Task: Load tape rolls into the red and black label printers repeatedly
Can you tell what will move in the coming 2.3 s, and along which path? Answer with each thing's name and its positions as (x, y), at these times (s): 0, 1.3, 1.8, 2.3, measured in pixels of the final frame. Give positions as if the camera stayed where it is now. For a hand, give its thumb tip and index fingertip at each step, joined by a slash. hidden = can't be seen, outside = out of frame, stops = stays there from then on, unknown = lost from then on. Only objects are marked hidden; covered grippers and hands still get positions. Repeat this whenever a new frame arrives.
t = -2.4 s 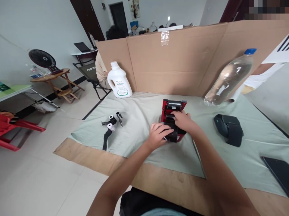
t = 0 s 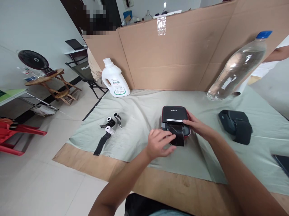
red and black label printer: (175, 123) (174, 123) (170, 122) (121, 98)
left hand: (176, 144)/(175, 135) (162, 122)/(164, 116) (158, 125)/(159, 115) (113, 94)/(116, 93)
right hand: (182, 120)/(179, 109) (183, 121)/(182, 108) (171, 142)/(185, 118) (121, 106)/(129, 90)

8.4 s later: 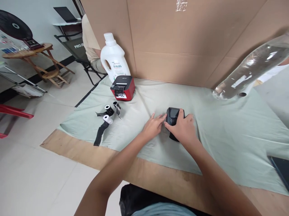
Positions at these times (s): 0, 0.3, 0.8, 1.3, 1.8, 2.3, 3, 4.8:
black tape roll with long tail: hidden hidden hidden hidden hidden hidden (177, 121) (125, 105)
left hand: (160, 123)/(167, 115) (160, 124)/(167, 116) (160, 126)/(168, 119) (161, 126)/(167, 114) (161, 126)/(168, 116) (163, 126)/(166, 113) (162, 125)/(165, 112) (166, 125)/(167, 115)
right hand: (166, 122)/(182, 110) (166, 123)/(181, 112) (182, 118)/(178, 109) (182, 117)/(178, 110) (183, 117)/(178, 110) (181, 119)/(178, 109) (186, 106)/(184, 104) (123, 105)/(123, 101)

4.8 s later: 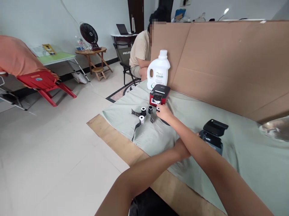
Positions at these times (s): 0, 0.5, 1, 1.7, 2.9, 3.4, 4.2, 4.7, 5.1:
small black label printer: (212, 138) (212, 138) (212, 138) (212, 143) (213, 145) (210, 147) stops
black tape roll with wide white end: (142, 120) (141, 124) (221, 137) (213, 140) (214, 144) hidden hidden hidden hidden
left hand: (199, 145)/(202, 135) (195, 144)/(202, 137) (202, 141)/(198, 131) (201, 149)/(211, 150) (205, 153)/(211, 153) (205, 156)/(209, 155) (203, 155)/(208, 154) (201, 142)/(205, 136) (209, 138)/(207, 128)
right hand: (157, 111)/(157, 108) (139, 124)/(140, 121) (224, 138)/(216, 132) (216, 138)/(210, 134) (222, 133)/(218, 129) (214, 140)/(213, 136) (211, 141)/(211, 136) (212, 142)/(211, 135) (218, 145)/(212, 133)

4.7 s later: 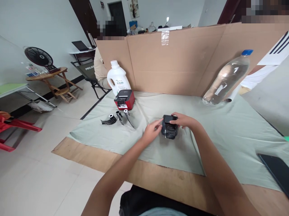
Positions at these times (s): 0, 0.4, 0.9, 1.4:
left hand: (161, 125)/(163, 119) (166, 120)/(166, 113) (167, 121)/(166, 113) (159, 119)/(158, 109)
right hand: (169, 122)/(170, 117) (172, 123)/(170, 115) (173, 123)/(171, 116) (159, 126)/(168, 115)

